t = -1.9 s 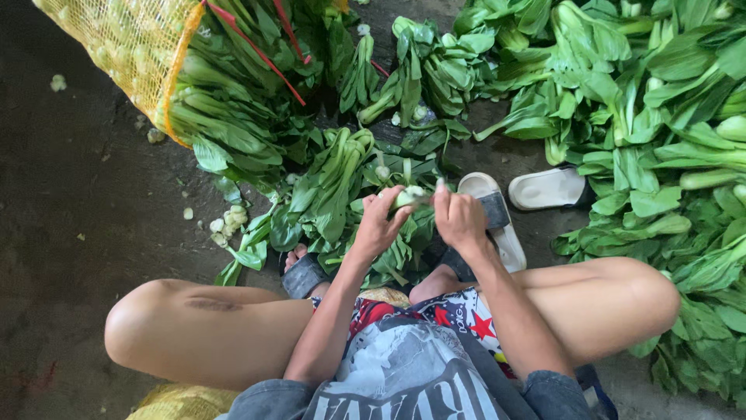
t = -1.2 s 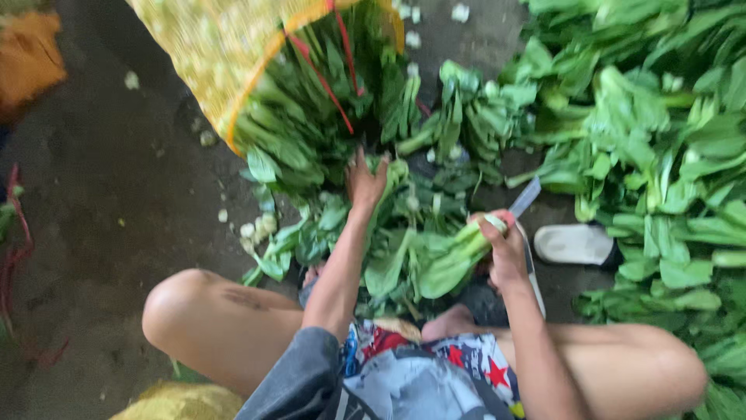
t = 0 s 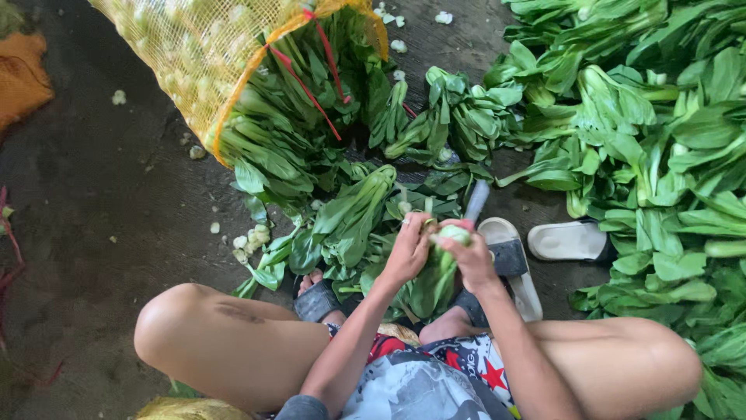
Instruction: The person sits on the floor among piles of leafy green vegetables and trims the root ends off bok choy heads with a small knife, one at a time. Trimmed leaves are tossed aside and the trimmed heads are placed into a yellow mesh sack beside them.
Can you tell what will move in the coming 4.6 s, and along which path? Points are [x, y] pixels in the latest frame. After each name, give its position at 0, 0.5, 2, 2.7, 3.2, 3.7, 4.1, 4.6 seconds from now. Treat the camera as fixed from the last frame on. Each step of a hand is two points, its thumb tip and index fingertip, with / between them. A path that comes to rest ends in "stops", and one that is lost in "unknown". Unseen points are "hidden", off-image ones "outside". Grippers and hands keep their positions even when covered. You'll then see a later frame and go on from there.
small knife with red handle: [476, 204] hidden [478, 200] [698, 266] [450, 213] [498, 207] [566, 210] [556, 215]
bok choy head: [441, 262] [463, 243] [458, 241] hidden hidden hidden hidden hidden
large bok choy head: [358, 208] [373, 193] [420, 254] hidden hidden hidden hidden hidden
leafy bok choy head: hidden hidden [368, 194] [378, 173] [422, 221] [425, 229] [475, 247] [488, 254]
left hand: [430, 226]/[431, 216] [390, 205]/[370, 178] [399, 221]/[416, 202] [400, 172]/[377, 152] [421, 209]/[423, 194] [431, 220]/[439, 209] [409, 217]/[404, 228] [377, 179]/[353, 178]
right hand: [446, 239]/[445, 224] [444, 243]/[456, 229] [446, 234]/[451, 215] [732, 253]/[699, 258] [471, 213]/[469, 213] [501, 206]/[496, 216] [508, 228]/[510, 217] [504, 238]/[514, 225]

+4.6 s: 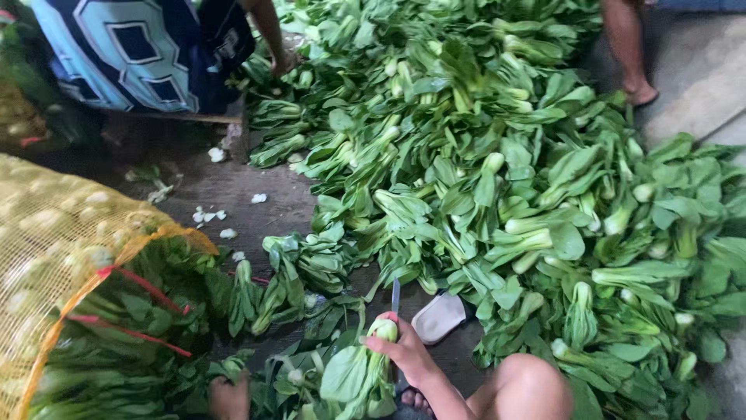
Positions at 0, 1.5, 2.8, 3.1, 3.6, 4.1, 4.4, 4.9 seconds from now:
small knife with red handle: [395, 300] hidden [324, 318] [334, 312] [323, 337] [310, 365] [319, 364] [342, 311]
leafy bok choy head: [365, 364] [329, 356] [326, 391] [319, 388] [322, 372] [328, 379] [336, 373] [341, 357]
small bok choy head: [231, 371] [259, 355] [299, 351] [319, 339] [312, 357] [320, 348] [325, 343] [332, 334]
bok choy head: hidden hidden hidden hidden [259, 377] [293, 377] [300, 382] [295, 383]
left hand: [247, 351]/[222, 365] [270, 353]/[268, 343] [295, 360]/[295, 345] [237, 370]/[233, 358] [275, 378]/[250, 361] [308, 380]/[289, 360] [316, 386]/[304, 366] [290, 371]/[291, 348]
right hand: [370, 341]/[374, 325] [315, 369]/[321, 349] [320, 368]/[305, 344] [323, 352]/[314, 335] [316, 381]/[308, 344] [323, 388]/[314, 354] [334, 385]/[324, 352] [329, 361]/[326, 339]

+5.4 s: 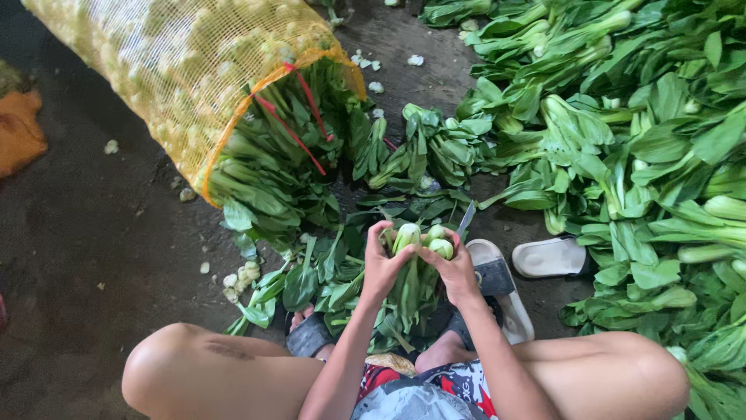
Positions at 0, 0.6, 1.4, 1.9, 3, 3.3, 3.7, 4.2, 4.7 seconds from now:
small knife with red handle: [465, 222] [719, 310] [682, 341] [661, 275] [463, 230] [434, 245] [448, 247] hidden hidden
bok choy head: hidden hidden [371, 158] [381, 189] [401, 241] [403, 248] [403, 253] [390, 234] [398, 238]
bok choy head: hidden hidden hidden hidden [423, 231] [428, 236] [431, 251] [414, 235] [441, 261]
left hand: [412, 248]/[392, 226] [362, 232]/[343, 225] [382, 153]/[385, 157] [398, 192]/[384, 187] [425, 254]/[420, 223] [426, 263]/[426, 235] [423, 277]/[426, 255] [409, 247]/[396, 228] [414, 253]/[405, 228]
right hand: [421, 252]/[434, 228] [691, 312]/[677, 290] outside/[734, 312] [606, 264]/[603, 266] [468, 236]/[463, 239] [461, 235]/[456, 248] [472, 234]/[468, 247] [429, 250]/[446, 223] [423, 269]/[439, 240]

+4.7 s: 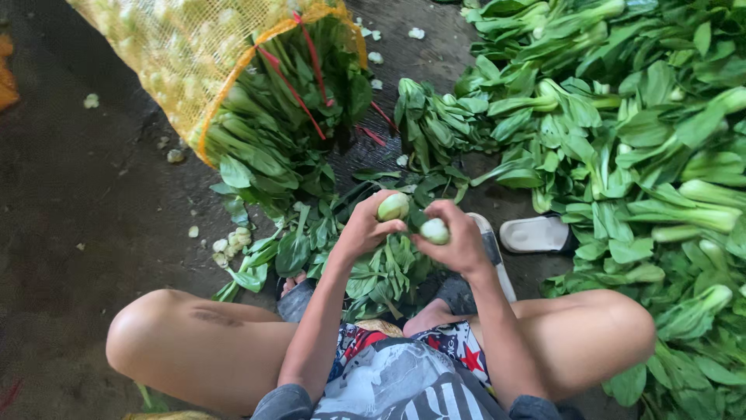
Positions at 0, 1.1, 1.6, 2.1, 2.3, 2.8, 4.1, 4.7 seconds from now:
small knife with red handle: hidden [643, 218] [739, 362] [717, 334] [694, 320] [681, 314] [399, 213] [441, 198]
bok choy head: [393, 209] [533, 229] hidden hidden hidden hidden hidden hidden
bok choy head: [434, 232] [534, 254] hidden hidden hidden hidden hidden hidden
plump bok choy head: [411, 111] [411, 111] [423, 101] [378, 121] [416, 143] [405, 125] [378, 208] [392, 218]
left hand: [408, 224]/[400, 200] [374, 216]/[367, 203] [416, 93]/[400, 91] [379, 111]/[374, 123] [429, 135]/[378, 144] [410, 136]/[388, 128] [394, 220]/[385, 201] [385, 208]/[391, 202]
right hand: [416, 239]/[432, 212] [590, 253]/[581, 231] [727, 348]/[711, 342] [681, 324]/[672, 315] [653, 313]/[642, 303] [644, 301]/[633, 294] [420, 199]/[415, 214] [437, 203]/[422, 221]

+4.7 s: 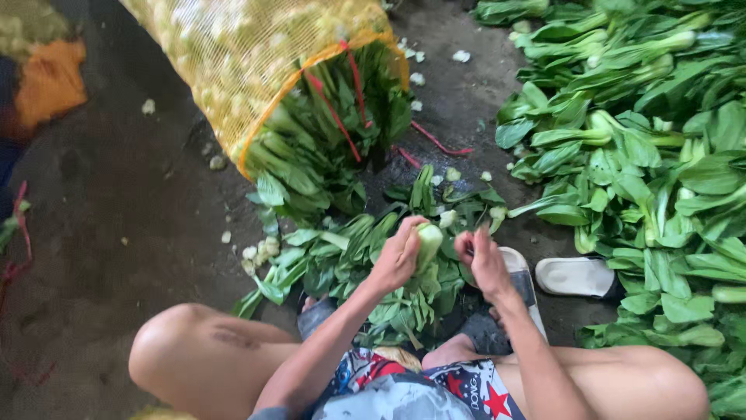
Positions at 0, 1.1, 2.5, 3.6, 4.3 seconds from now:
small knife with red handle: [478, 226] hidden [570, 247] [449, 247] [486, 221]
plump bok choy head: [424, 247] [459, 263] [498, 281] [454, 269] [464, 249]
slender bok choy head: hidden [393, 244] [484, 276] hidden hidden
small bok choy head: [421, 190] [421, 190] [420, 195] [428, 244] [443, 247]
left hand: [416, 233]/[424, 226] [395, 226]/[400, 213] [426, 190]/[413, 185] [438, 253]/[433, 234] [437, 246]/[438, 242]
right hand: [473, 232]/[455, 248] [444, 268]/[462, 249] [519, 273]/[522, 245] [445, 277]/[458, 242] [443, 255]/[456, 231]

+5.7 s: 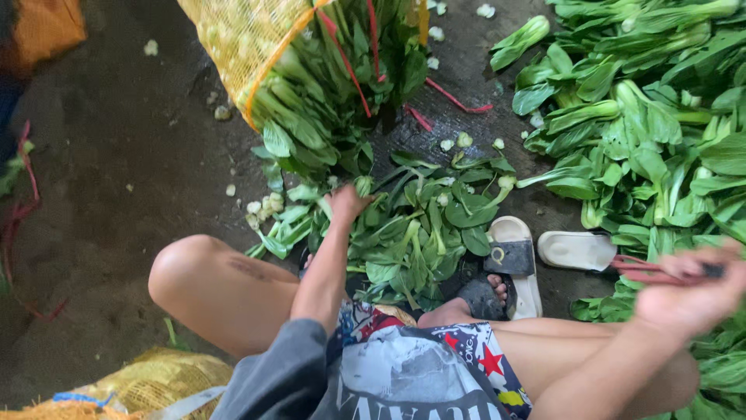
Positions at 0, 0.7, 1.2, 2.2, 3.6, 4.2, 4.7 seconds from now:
small knife with red handle: [702, 272] [444, 225] [467, 227] hidden [459, 210] [467, 214] [453, 218]
bok choy head: [359, 189] [429, 214] [440, 228] hidden hidden hidden hidden
thin bok choy head: hidden hidden hidden hidden [438, 206] [441, 214] [438, 222]
left hand: [378, 196]/[354, 180] [440, 233]/[431, 200] [449, 244]/[442, 222] [402, 194]/[406, 192] [429, 212]/[430, 198] [431, 219]/[432, 205] [431, 222]/[435, 210]
right hand: [741, 267]/[715, 259] [470, 218]/[461, 233] [489, 218]/[484, 237] outside [469, 209]/[460, 238] [485, 213]/[463, 237] [471, 217]/[458, 242]

